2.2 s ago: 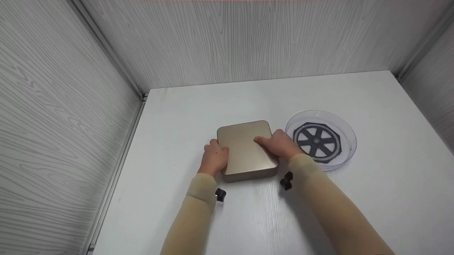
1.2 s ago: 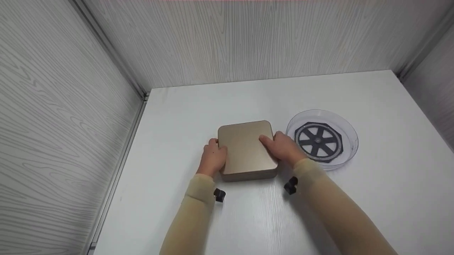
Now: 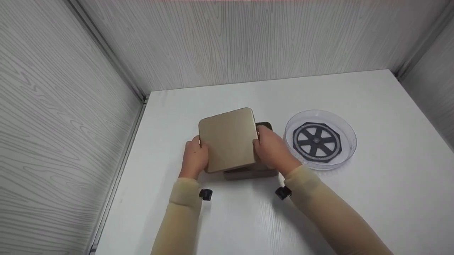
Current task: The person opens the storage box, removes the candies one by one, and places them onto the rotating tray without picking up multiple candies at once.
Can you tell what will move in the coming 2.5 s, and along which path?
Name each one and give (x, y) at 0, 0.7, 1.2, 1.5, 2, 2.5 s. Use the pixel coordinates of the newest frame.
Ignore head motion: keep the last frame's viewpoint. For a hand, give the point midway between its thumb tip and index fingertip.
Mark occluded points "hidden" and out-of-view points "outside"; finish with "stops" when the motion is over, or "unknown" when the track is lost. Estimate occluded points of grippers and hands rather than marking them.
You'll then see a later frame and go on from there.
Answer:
square gold tin lid: (228, 140) (182, 154) (177, 163) (178, 166) stops
left hand: (200, 135) (155, 150) (157, 158) (165, 161) (168, 163) (186, 149)
right hand: (253, 131) (201, 148) (188, 164) (189, 168) (187, 169) (207, 152)

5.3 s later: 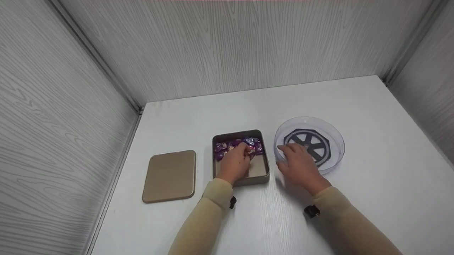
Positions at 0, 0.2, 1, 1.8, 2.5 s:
purple wrapped candy: (250, 151) (250, 155) (265, 159) (296, 148) (307, 152)
left hand: (247, 150) (249, 150) (261, 156) (253, 157) (242, 155)
right hand: (276, 150) (269, 151) (263, 157) (296, 147) (305, 144)

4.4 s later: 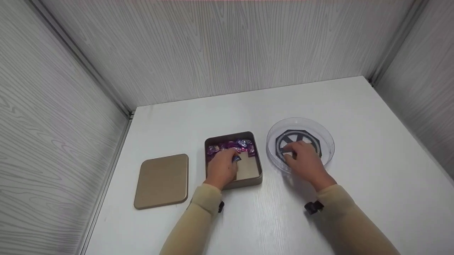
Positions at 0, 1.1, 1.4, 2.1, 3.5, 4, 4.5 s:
blue and purple wrapped candy: (236, 158) (251, 160) (256, 163) (263, 163) (304, 152) hidden hidden
left hand: (234, 155) (247, 154) (250, 154) (255, 154) (241, 156) (232, 158) (226, 160)
right hand: (281, 149) (255, 155) (252, 158) (258, 158) (301, 150) (297, 148) (292, 149)

